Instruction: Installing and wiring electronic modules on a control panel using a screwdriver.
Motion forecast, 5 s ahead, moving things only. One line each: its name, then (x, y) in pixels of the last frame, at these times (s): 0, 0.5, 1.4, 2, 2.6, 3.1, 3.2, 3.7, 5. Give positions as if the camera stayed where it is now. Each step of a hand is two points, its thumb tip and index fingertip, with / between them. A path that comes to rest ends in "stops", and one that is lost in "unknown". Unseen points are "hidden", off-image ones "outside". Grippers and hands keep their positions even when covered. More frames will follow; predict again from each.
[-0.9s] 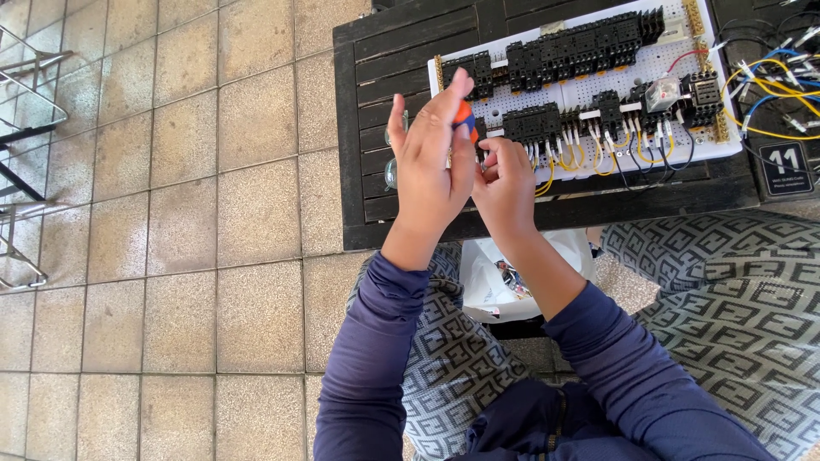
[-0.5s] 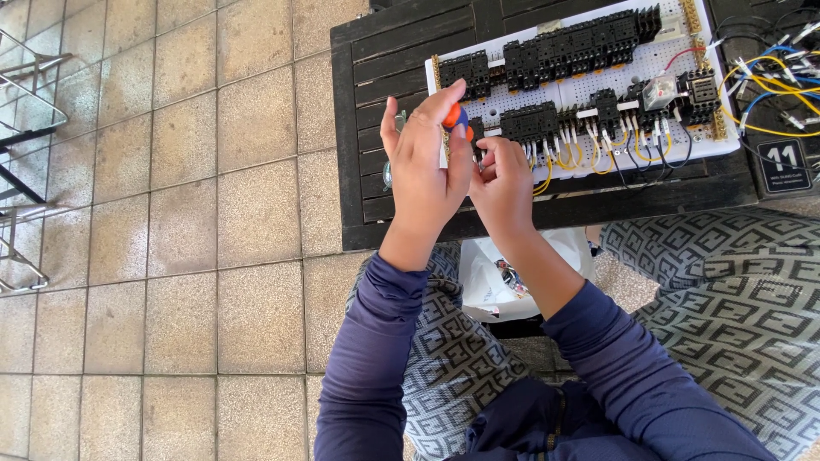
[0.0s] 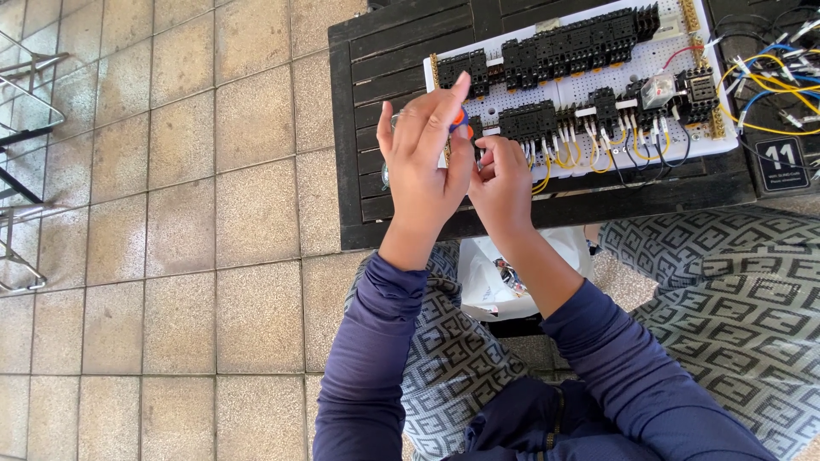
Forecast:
orange and blue screwdriver: (461, 124) (464, 126) (440, 128) (435, 134) (437, 142) (436, 140) (439, 141) (446, 142) (459, 146)
dark wire with white ends: (480, 161) (486, 165) (496, 172) (478, 181) (477, 182) (477, 179) (477, 180) (477, 177) (484, 161)
left hand: (464, 125)/(462, 84) (473, 124)/(467, 89) (456, 125)/(434, 87) (444, 137)/(430, 105) (446, 141)/(447, 105) (443, 142)/(441, 103) (446, 141)/(446, 101) (453, 142)/(458, 104) (472, 143)/(470, 109)
right hand: (475, 163)/(477, 147) (478, 163)/(480, 154) (465, 196)/(461, 192) (468, 188)/(472, 186) (470, 180)/(473, 186) (475, 181)/(476, 187) (475, 181)/(475, 187) (474, 179)/(477, 185) (477, 187)/(479, 188)

